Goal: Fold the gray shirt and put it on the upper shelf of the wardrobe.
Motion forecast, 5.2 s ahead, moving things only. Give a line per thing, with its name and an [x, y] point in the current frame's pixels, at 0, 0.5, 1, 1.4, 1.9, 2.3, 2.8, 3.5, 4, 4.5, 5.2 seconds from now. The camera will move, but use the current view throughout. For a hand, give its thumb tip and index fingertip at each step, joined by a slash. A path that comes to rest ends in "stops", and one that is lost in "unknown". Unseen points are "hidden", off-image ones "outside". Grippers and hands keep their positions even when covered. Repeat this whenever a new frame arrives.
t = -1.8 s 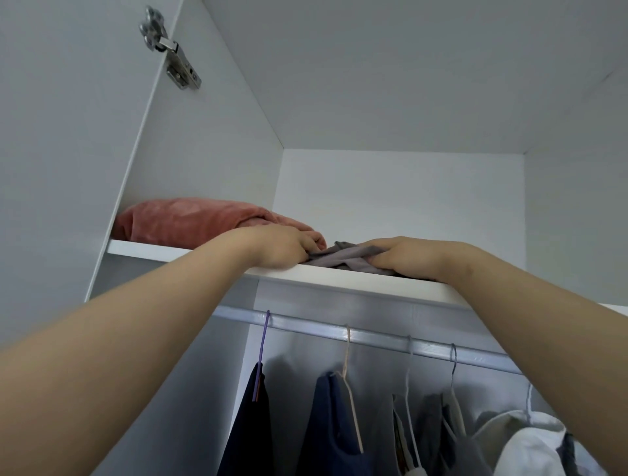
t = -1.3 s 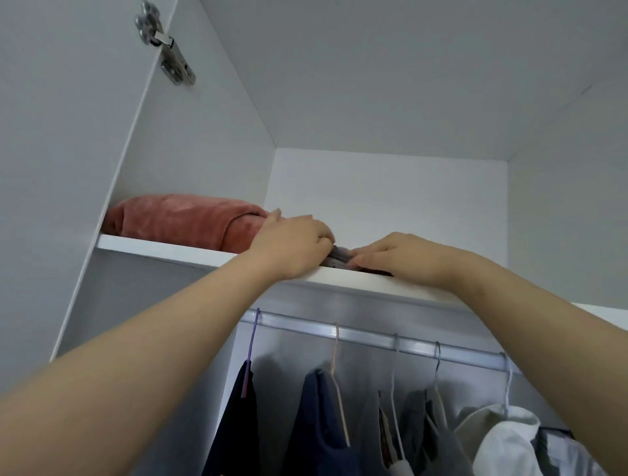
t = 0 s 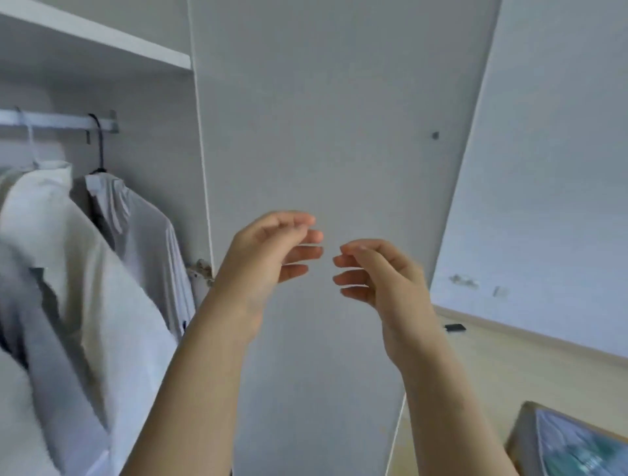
left hand: [302, 222]/[317, 220] [584, 325]/[605, 329] [585, 309]/[601, 312] [541, 255]/[548, 255] [521, 243]/[525, 243] [551, 229]/[554, 230] outside outside outside outside outside
right hand: [348, 245]/[337, 251] [625, 341]/[618, 341] outside [563, 267]/[557, 265] [534, 250]/[531, 249] [566, 232]/[563, 231] outside outside outside outside outside

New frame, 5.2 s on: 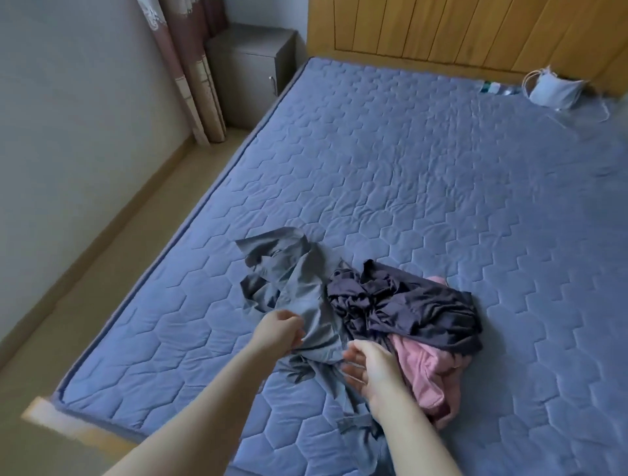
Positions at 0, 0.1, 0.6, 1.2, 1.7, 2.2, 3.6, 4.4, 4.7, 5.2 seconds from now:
gray button-up shirt: [299, 299] [299, 299] [299, 299] [311, 316] [335, 340] [341, 308] [326, 308] [350, 333] [322, 332] [353, 340]
left hand: [298, 321]/[302, 327] [303, 326]/[308, 332] [301, 339]/[294, 300] [298, 306]/[300, 317] [310, 229]/[323, 247] [293, 174]/[299, 189] [302, 225]/[307, 225] [316, 249]/[318, 263] [327, 208]/[332, 213] [366, 310]/[369, 260]
right hand: [351, 346]/[347, 348] [360, 353]/[356, 352] [378, 387]/[375, 386] [374, 363]/[371, 362] [356, 352]/[373, 318] [426, 292]/[409, 288] [369, 285]/[359, 281] [404, 264]/[439, 247] [313, 314]/[323, 276] [409, 245]/[403, 238]

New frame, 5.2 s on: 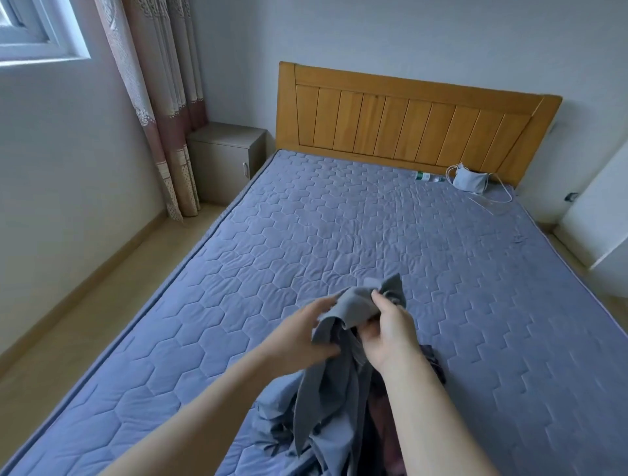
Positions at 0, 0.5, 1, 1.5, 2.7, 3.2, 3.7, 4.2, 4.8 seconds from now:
gray button-up shirt: [329, 388] [312, 374] [315, 331] [293, 160] outside hidden outside [190, 307] [203, 368]
left hand: [338, 345]/[338, 306] [311, 266]/[329, 263] [253, 224]/[259, 222] outside unknown
right hand: [367, 291]/[363, 287] [316, 299]/[324, 281] [384, 248]/[368, 238] outside [403, 33]/outside unknown

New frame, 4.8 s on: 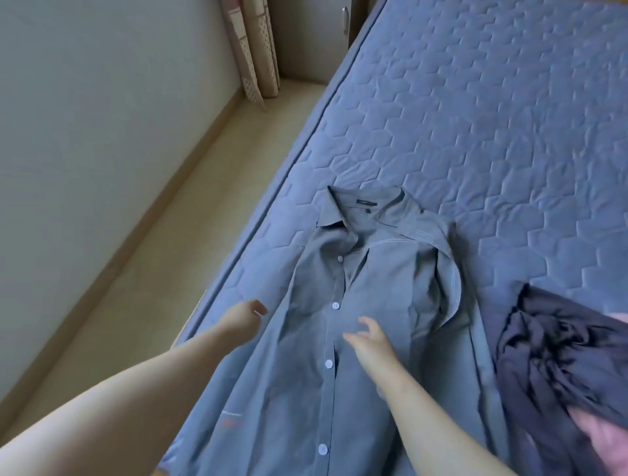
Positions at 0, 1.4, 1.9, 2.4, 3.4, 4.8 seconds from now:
gray button-up shirt: [353, 353] [339, 329] [349, 334] [355, 339] [332, 377] [344, 378]
left hand: [251, 315]/[265, 311] [215, 244]/[219, 235] [312, 302]/[297, 284] [287, 381]/[271, 366] [227, 441]/[232, 449] outside/[216, 466]
right hand: [344, 332]/[355, 314] [383, 349]/[383, 361] [392, 342]/[407, 339] [331, 401]/[343, 396] outside outside

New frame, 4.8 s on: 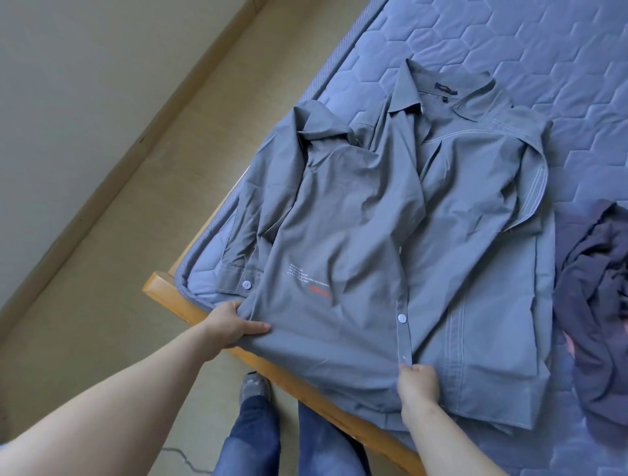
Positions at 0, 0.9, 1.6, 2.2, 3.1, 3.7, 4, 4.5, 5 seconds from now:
gray button-up shirt: [402, 255] [385, 267] [413, 259] [385, 252] [414, 247] [395, 250] [406, 259] [396, 252] [411, 264]
left hand: [274, 324]/[263, 312] [323, 334]/[321, 315] [441, 276]/[448, 300] [387, 300]/[390, 294] [469, 297]/[456, 274] [399, 319]/[394, 300] [386, 331]/[389, 311] [395, 345]/[394, 323] [383, 367]/[375, 365]
right hand: [405, 366]/[406, 372] [437, 408]/[444, 398] [503, 334]/[488, 323] [525, 346]/[547, 334] outside [479, 359]/[485, 348] [555, 375]/[529, 363] [476, 354]/[473, 347] [572, 467]/[575, 459]

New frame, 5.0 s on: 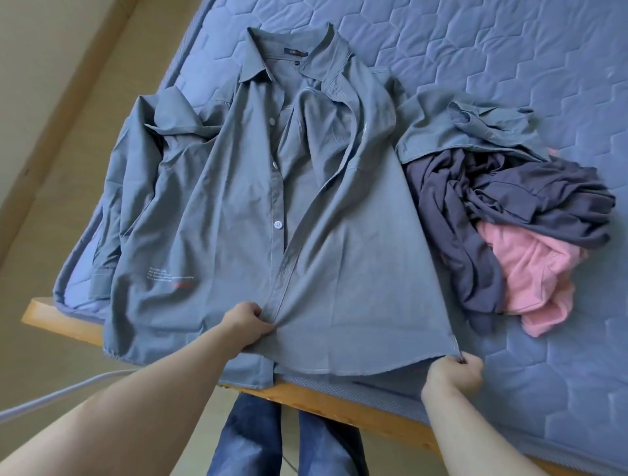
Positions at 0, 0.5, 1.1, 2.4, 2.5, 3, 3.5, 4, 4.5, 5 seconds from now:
gray button-up shirt: [280, 221] [284, 219] [290, 227] [290, 148] [289, 146] [291, 169] [292, 169] [291, 166] [285, 162] [286, 155]
left hand: [272, 324]/[262, 323] [263, 340]/[266, 342] [300, 208]/[303, 203] [299, 15]/[297, 45] [316, 11]/[313, 30] [259, 66]/[254, 83] [258, 32]/[246, 56] [267, 36]/[257, 48] [262, 22]/[251, 19] outside
right hand: [449, 360]/[449, 352] [417, 350]/[421, 352] [410, 239]/[410, 232] [336, 66]/[327, 60] [317, 70]/[313, 60] [302, 87]/[300, 78] [295, 97]/[298, 88] [293, 95]/[296, 94] stops

